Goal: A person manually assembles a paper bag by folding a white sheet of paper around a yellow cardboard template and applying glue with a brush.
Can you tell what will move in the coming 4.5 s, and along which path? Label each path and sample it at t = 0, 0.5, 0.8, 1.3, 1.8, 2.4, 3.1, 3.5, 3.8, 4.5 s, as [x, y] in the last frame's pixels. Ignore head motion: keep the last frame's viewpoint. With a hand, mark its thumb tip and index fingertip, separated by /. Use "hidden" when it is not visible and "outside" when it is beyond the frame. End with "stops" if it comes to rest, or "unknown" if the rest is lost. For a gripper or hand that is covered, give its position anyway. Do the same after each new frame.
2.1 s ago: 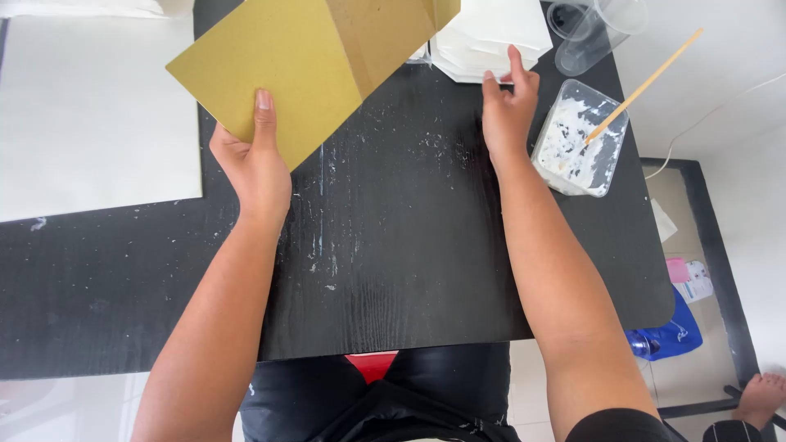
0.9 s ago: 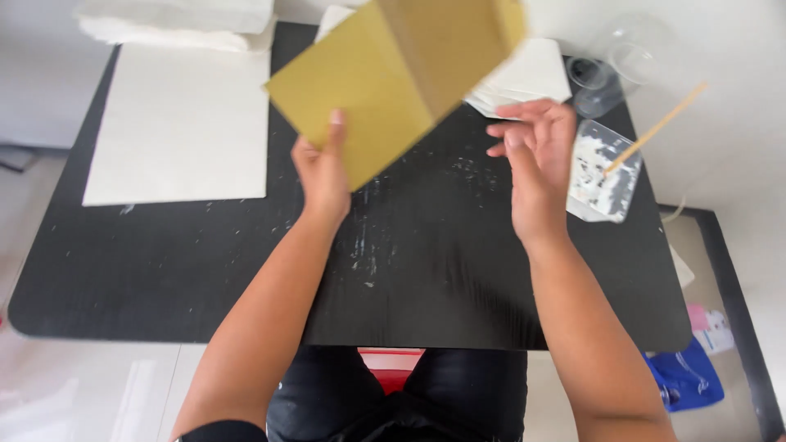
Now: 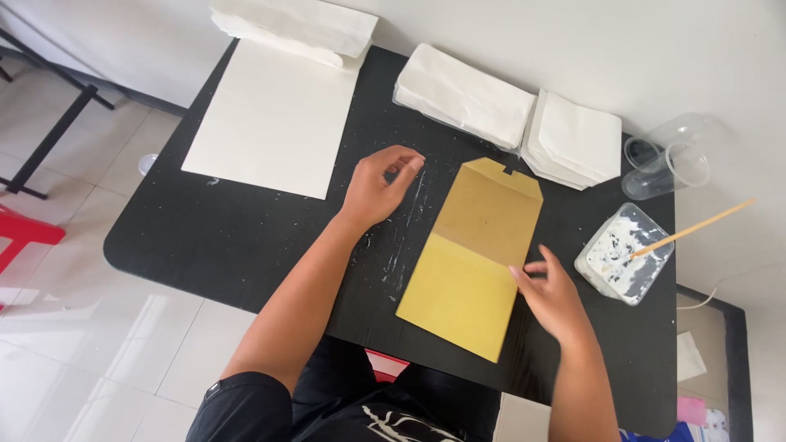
white sheet of paper: [275, 117] [275, 117] [276, 111] [277, 107] [274, 106] [271, 110] [217, 98] [311, 172] [466, 194] [519, 201]
left hand: [422, 161]/[424, 159] [317, 194]/[316, 178] [308, 172]/[324, 159] [307, 157]/[306, 137] [301, 161]/[295, 137] [305, 168]/[309, 147] [180, 122]/[209, 122] [254, 202]/[258, 220] [322, 167]/[338, 172] [457, 157]/[453, 117]
right hand: [509, 267]/[542, 250] [541, 361]/[538, 355] [542, 352]/[539, 352] [495, 277]/[490, 271] [336, 89]/[332, 76] [337, 62]/[323, 50] [302, 41]/[297, 48] [435, 169]/[425, 164] [603, 243]/[605, 249] [601, 229]/[612, 222]

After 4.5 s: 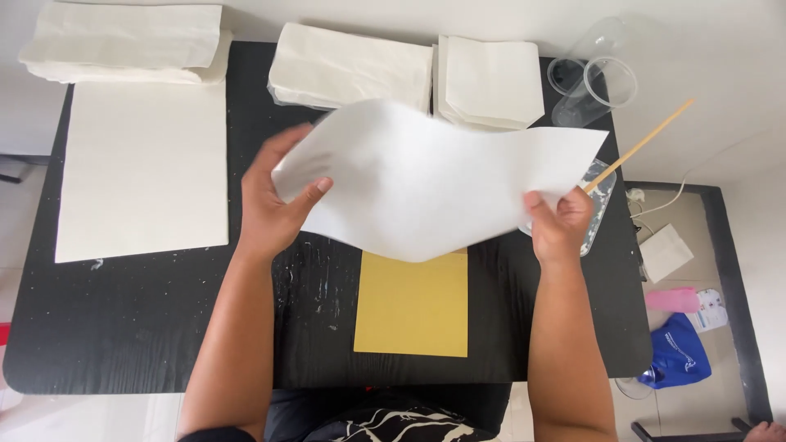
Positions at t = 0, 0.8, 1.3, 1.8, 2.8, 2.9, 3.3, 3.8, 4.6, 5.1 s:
yellow cardboard template: [413, 282] [413, 282] [414, 250] [418, 260] [250, 269] [273, 270] [293, 266] [309, 266] [376, 268] [380, 264]
white sheet of paper: [436, 182] [499, 150] [556, 133] [543, 164] [386, 241] [383, 233] [382, 220] [384, 231] [439, 194] [439, 194]
left hand: [328, 175]/[306, 131] [314, 161]/[312, 143] [389, 200]/[385, 165] [384, 192]/[386, 177] [183, 142]/[167, 153] [193, 144]/[178, 156] [214, 145]/[201, 159] [243, 147]/[229, 158] [326, 173]/[332, 168] [338, 174]/[342, 175]
right hand: [526, 192]/[537, 178] [602, 173]/[610, 157] [636, 168]/[646, 154] [626, 169]/[636, 154] [468, 197]/[478, 179] [460, 194]/[480, 168] [466, 192]/[489, 163] [421, 235]/[419, 209] [454, 202]/[447, 177] [440, 214]/[448, 180]

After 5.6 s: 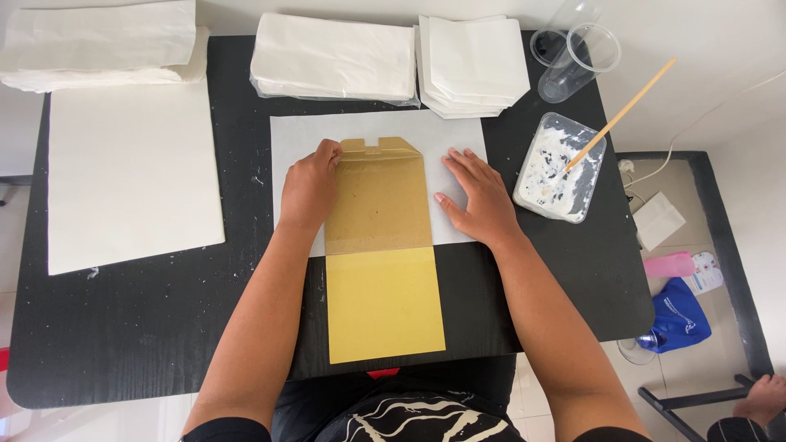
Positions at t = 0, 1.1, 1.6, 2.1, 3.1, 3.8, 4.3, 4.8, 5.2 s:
yellow cardboard template: [381, 249] [385, 248] [386, 245] [389, 265] stops
white sheet of paper: [434, 172] [434, 172] [434, 172] [434, 172] [434, 172] [363, 128] [344, 133] [323, 139] [324, 139]
left hand: [331, 160]/[335, 160] [337, 158]/[342, 155] [377, 214]/[377, 168] [400, 239]/[394, 182] [397, 243]/[384, 171] [397, 243]/[378, 165] [395, 245]/[376, 167] [392, 243]/[375, 167] [380, 220]/[371, 159]
right hand: [436, 197]/[443, 162] [429, 208]/[440, 161] [428, 206]/[440, 161] [433, 201]/[440, 163] [444, 188]/[453, 153] [463, 181]/[479, 140] [427, 180]/[438, 128] [389, 170]/[382, 114] [373, 177]/[374, 131]

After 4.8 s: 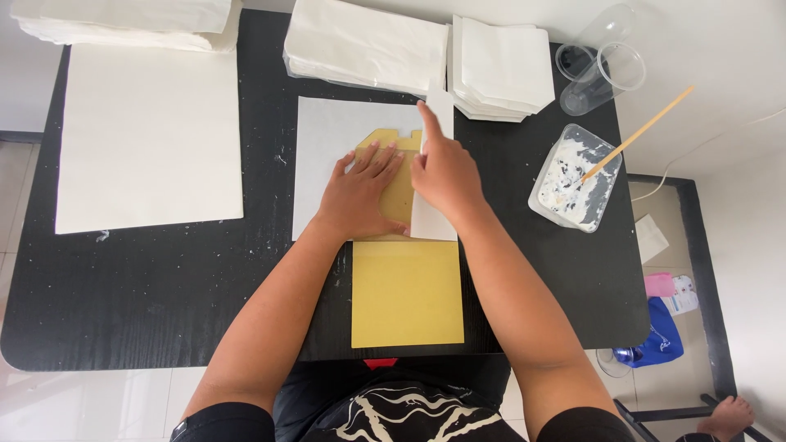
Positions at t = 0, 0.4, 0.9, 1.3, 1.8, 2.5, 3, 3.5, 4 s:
white sheet of paper: [375, 120] [378, 120] [426, 185] [426, 185] [426, 185] [440, 177] [446, 214] [446, 153] [454, 170]
left hand: [414, 233]/[403, 158] [407, 209]/[400, 149] [409, 218]/[405, 160] [411, 224]/[407, 165] [419, 239]/[411, 182] [462, 236]/[469, 200] [478, 173]/[469, 126] [477, 198]/[468, 161] [469, 235]/[479, 205]
right hand: [423, 160]/[422, 105] [406, 166]/[410, 121] [438, 208]/[445, 176] [425, 267]/[439, 226] [432, 284]/[453, 242] stops

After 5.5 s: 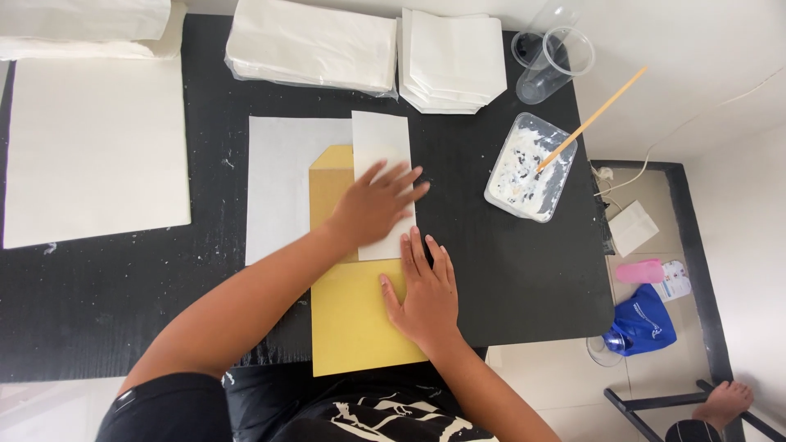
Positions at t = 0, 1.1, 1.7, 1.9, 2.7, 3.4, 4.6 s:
white sheet of paper: [371, 157] [285, 196] [281, 192] [281, 193] [357, 197] [358, 188] [345, 183]
left hand: [412, 211]/[424, 186] [295, 171]/[260, 138] [291, 173]/[283, 130] [275, 160]/[197, 116] [351, 174]/[353, 178] [365, 207]/[359, 168] [364, 213]/[366, 177]
right hand: [382, 280]/[403, 239] [359, 180]/[366, 146] [358, 179]/[366, 146] [358, 180]/[366, 147] [366, 181]/[369, 144] [376, 178]/[371, 143] [367, 170]/[370, 140]

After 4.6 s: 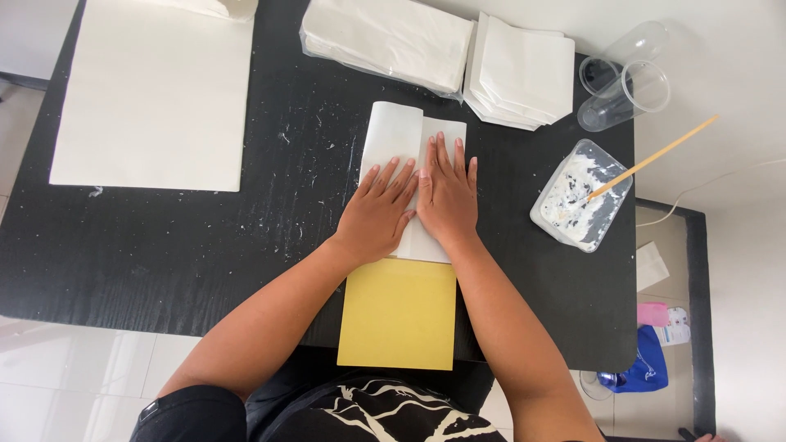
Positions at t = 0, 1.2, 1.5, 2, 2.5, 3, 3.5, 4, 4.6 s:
yellow cardboard template: [400, 274] [400, 274] [400, 274] [400, 274] [400, 274] [400, 274] [400, 274] [402, 270] [463, 281]
white sheet of paper: [413, 182] [398, 166] [398, 166] [398, 166] [398, 166] [398, 166] [398, 166] [408, 195] [487, 211]
left hand: [413, 213]/[420, 177] [421, 230]/[410, 192] [419, 230]/[403, 201] [421, 228]/[404, 202] [413, 229]/[405, 202] [417, 229]/[408, 193] [422, 233]/[415, 188] [426, 231]/[426, 181] [484, 244]/[482, 194]
right hand: [424, 170]/[429, 141] [329, 179]/[362, 151] [333, 144]/[364, 130] [321, 168]/[361, 144] [336, 119]/[367, 106] [330, 162]/[356, 148] [380, 176]/[384, 158] [433, 343]/[443, 366] [516, 347]/[516, 376]

